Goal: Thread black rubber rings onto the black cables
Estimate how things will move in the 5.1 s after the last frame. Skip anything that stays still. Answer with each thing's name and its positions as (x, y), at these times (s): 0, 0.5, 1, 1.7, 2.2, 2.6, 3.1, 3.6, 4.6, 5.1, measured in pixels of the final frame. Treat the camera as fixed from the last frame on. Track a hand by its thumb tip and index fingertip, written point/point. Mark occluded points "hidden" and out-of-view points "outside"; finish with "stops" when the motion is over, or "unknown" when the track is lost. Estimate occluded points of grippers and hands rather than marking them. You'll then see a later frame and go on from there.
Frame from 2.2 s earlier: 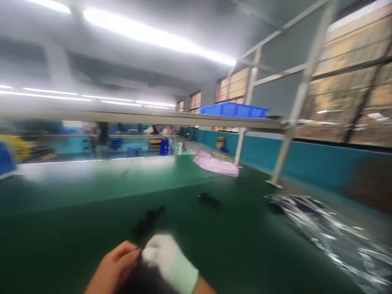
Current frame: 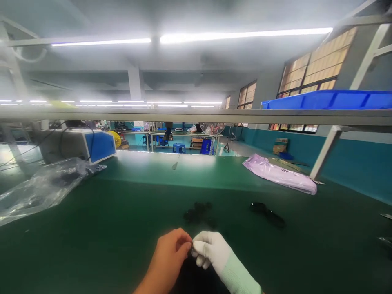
left hand: (188, 244)/(191, 247) (189, 241)/(193, 246) (186, 243)/(192, 250) (184, 225)/(182, 226) (184, 228)/(185, 231) (198, 228)/(197, 232) (199, 218)/(198, 224) (193, 220)/(192, 225) (193, 218)/(196, 218) (194, 221)/(193, 226)
right hand: (196, 245)/(194, 249) (197, 242)/(197, 246) (193, 241)/(194, 249) (216, 241)/(222, 248) (206, 228)/(204, 234) (209, 231)/(212, 239) (209, 224)/(209, 231) (212, 220)/(209, 228) (222, 233)/(223, 240) (216, 229)/(214, 233)

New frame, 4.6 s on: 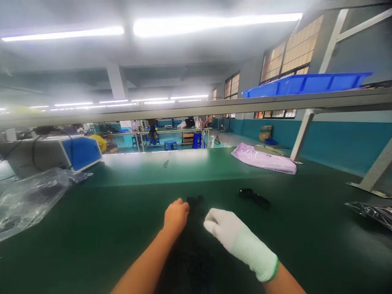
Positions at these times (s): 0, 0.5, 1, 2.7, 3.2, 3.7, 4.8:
small black rubber ring: hidden hidden hidden (196, 222) (195, 220) (193, 219) (188, 232)
left hand: (186, 213)/(189, 212) (185, 216)/(185, 221) (179, 222)/(183, 221) (190, 225)/(192, 217) unknown
right hand: (212, 223)/(213, 230) (206, 220)/(204, 224) (209, 228)/(213, 235) (194, 223)/(194, 222) unknown

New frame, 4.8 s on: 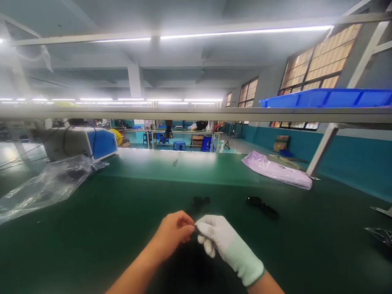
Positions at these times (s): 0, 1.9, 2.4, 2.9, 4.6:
small black rubber ring: (195, 226) (187, 227) (191, 222) (195, 217) hidden
left hand: (189, 223)/(190, 224) (183, 230)/(190, 227) unknown
right hand: (198, 221)/(199, 229) (187, 222)/(189, 231) unknown

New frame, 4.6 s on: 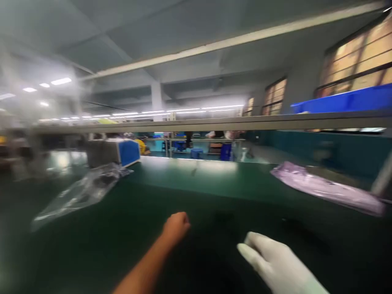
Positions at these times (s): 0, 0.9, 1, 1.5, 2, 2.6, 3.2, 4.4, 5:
left hand: (194, 225)/(191, 226) (208, 223)/(208, 227) (203, 220)/(202, 223) (214, 237)/(213, 238) (227, 228)/(225, 229) (242, 242)/(237, 243) (237, 245)/(233, 248) (235, 243)/(237, 245) (236, 248)/(231, 242)
right hand: (245, 250)/(257, 265) (243, 245)/(240, 248) (247, 241)/(244, 244) (258, 263)/(252, 264) (259, 250)/(251, 252) (251, 251)/(250, 251) (245, 242)/(241, 250) (268, 253)/(263, 255) (252, 256)/(245, 249)

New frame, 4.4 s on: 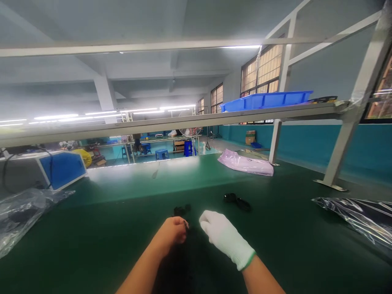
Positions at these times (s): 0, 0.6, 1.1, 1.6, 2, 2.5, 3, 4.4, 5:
small black rubber ring: (187, 228) (187, 232) (194, 227) (172, 216) hidden hidden hidden hidden hidden
left hand: (187, 227)/(188, 228) (186, 232)/(183, 229) (193, 231)/(193, 228) (174, 216)/(174, 221) (184, 229)/(187, 231) (191, 225)/(193, 224) (179, 221)/(175, 220) (183, 233)/(180, 233) (176, 227)/(175, 234)
right hand: (206, 225)/(203, 228) (197, 233)/(192, 229) (195, 223)/(194, 228) (198, 225)/(197, 229) (209, 231)/(214, 237) (209, 231)/(206, 230) (202, 234)/(199, 232) (188, 240)/(188, 239) (187, 236)/(189, 239)

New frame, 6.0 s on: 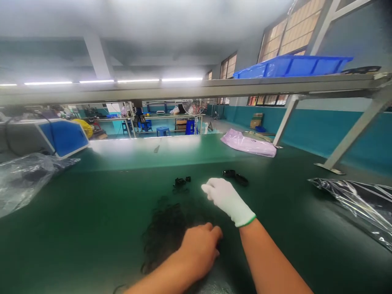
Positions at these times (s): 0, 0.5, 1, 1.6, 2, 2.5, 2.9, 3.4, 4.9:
small black rubber ring: hidden (173, 209) (169, 217) hidden hidden hidden hidden hidden hidden
left hand: (217, 254)/(223, 248) (176, 211)/(172, 214) (167, 219)/(166, 223) (165, 203)/(168, 202) (167, 194)/(170, 194) (175, 190)/(174, 191) (171, 186)/(168, 190) (176, 185)/(174, 182) (152, 213)/(156, 214)
right hand: (206, 186)/(211, 195) (176, 214)/(175, 213) (173, 220)/(174, 222) (193, 187)/(196, 189) (187, 183)/(188, 186) (177, 184)/(176, 192) (185, 182)/(185, 188) (193, 190)/(190, 191) (156, 215)/(157, 211)

